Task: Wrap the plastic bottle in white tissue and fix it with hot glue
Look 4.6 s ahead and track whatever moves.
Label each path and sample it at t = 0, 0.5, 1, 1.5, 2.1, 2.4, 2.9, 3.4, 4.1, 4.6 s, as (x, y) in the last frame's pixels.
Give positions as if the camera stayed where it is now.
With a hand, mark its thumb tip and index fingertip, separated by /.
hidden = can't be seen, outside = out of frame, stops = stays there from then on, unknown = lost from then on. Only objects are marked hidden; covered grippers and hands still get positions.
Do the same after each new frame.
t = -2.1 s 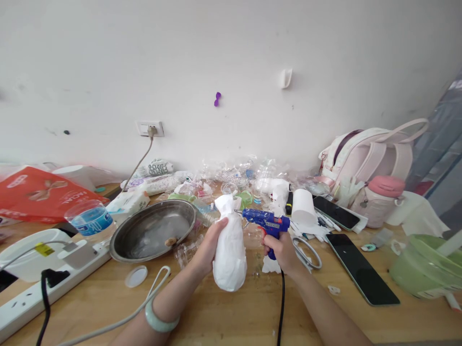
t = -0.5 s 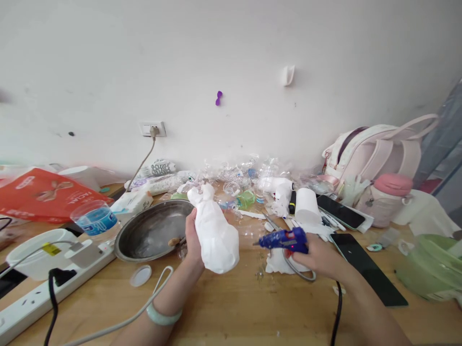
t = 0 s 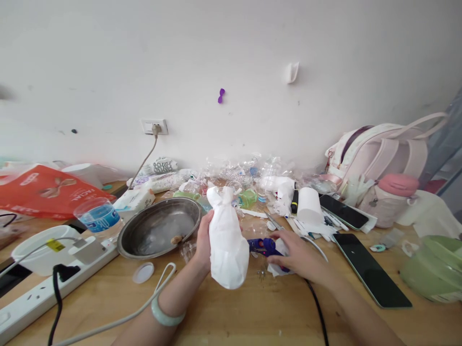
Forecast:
plastic bottle wrapped in white tissue: (227, 240) (234, 246) (235, 249) (236, 253) (240, 257) stops
small piece of white tissue: hidden (286, 195) (242, 202) (251, 207) (244, 211) stops
left hand: (215, 210)/(234, 216) (225, 216)/(240, 223) (229, 216)/(240, 222) (234, 217)/(244, 224) (237, 219)/(247, 223) (235, 217)/(247, 221) (229, 214)/(249, 225) (231, 220)/(250, 229) (238, 219)/(249, 224) (238, 219)/(248, 225)
right hand: (268, 253)/(268, 237) (285, 198)/(288, 184) (241, 190)/(243, 191) (255, 197)/(242, 198) (245, 198)/(242, 201) (246, 198)/(244, 202) (247, 198)/(245, 198) (245, 201)/(241, 202) (247, 202)/(242, 204) (252, 200)/(244, 203)

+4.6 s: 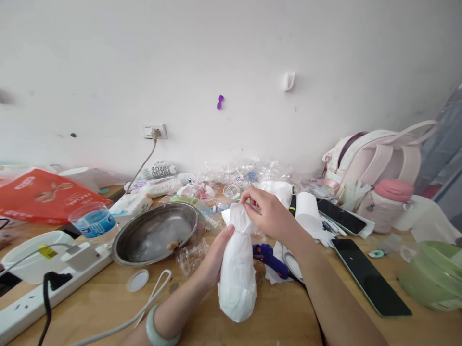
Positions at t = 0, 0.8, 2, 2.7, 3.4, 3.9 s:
left hand: (235, 224)/(245, 231) (235, 225)/(245, 226) (230, 226)/(246, 240) (237, 226)/(249, 235) (237, 225)/(247, 224) (232, 220)/(245, 225)
right hand: (249, 206)/(241, 208) (242, 211)/(239, 222) (242, 209)/(245, 215) (246, 219)/(250, 223) (237, 212)/(239, 223) (236, 222)/(233, 213)

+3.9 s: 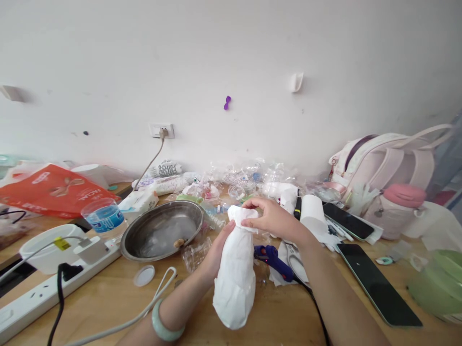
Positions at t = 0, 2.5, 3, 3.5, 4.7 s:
plastic bottle wrapped in white tissue: (236, 268) (226, 273) (227, 274) (241, 272) (243, 272)
right hand: (243, 222)/(240, 213) (244, 229)/(233, 214) (248, 234)/(235, 219) (248, 221)/(248, 223) (251, 228)/(250, 230)

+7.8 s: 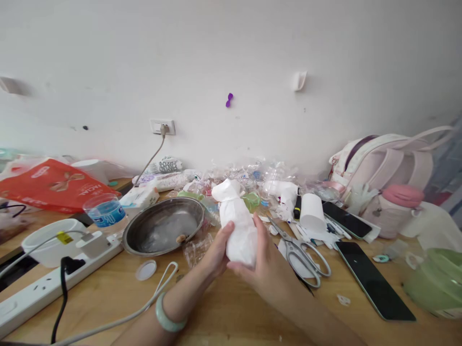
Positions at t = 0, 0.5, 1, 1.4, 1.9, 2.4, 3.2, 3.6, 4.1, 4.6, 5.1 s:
plastic bottle wrapped in white tissue: (238, 225) (229, 227) (230, 239) (245, 243) (247, 248) stops
blue hot glue gun: (269, 252) (265, 251) (293, 216) (293, 222) (293, 222) (292, 222) (292, 220) (292, 219) (297, 219) stops
left hand: (233, 218)/(248, 218) (219, 212)/(240, 213) (216, 224)/(249, 226) (237, 226)/(257, 234) (241, 230)/(261, 241) (242, 228)/(260, 238) (244, 227)/(258, 234) (242, 230)/(257, 237) (250, 232)/(257, 234) (250, 233)/(257, 233) (245, 230)/(259, 237)
right hand: (235, 258)/(255, 213) (272, 265)/(273, 258) (281, 226)/(279, 222) (287, 236)/(284, 233) (287, 237)/(285, 235) (285, 235)/(283, 233) (284, 233)/(281, 231) (286, 233)/(282, 230) (289, 231)/(286, 229) stops

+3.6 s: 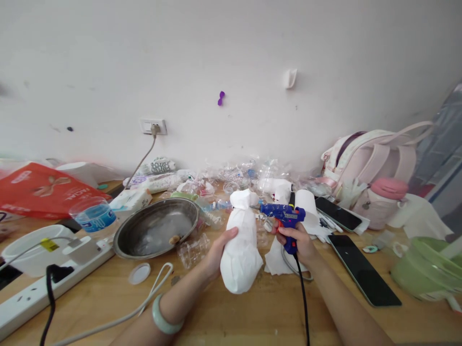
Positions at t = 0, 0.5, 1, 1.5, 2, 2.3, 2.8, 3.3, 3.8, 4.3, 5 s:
left hand: (236, 229)/(251, 235) (243, 230)/(251, 231) (243, 231)/(251, 231) (238, 228)/(253, 235) (241, 229)/(254, 236) (240, 228)/(253, 235) (245, 230)/(249, 227) (246, 231)/(249, 226) (242, 228)/(251, 232) (239, 230)/(254, 236) (234, 224)/(252, 233)

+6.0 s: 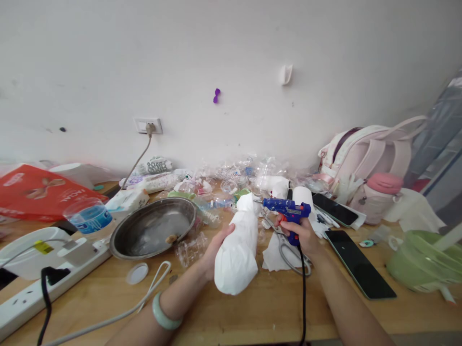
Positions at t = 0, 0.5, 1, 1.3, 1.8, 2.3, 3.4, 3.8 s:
left hand: (235, 226)/(251, 235) (240, 229)/(253, 238) (236, 225)/(250, 233) (236, 226)/(251, 235) (237, 227)/(251, 235) (243, 230)/(251, 233) (239, 227)/(251, 234) (236, 226)/(244, 224)

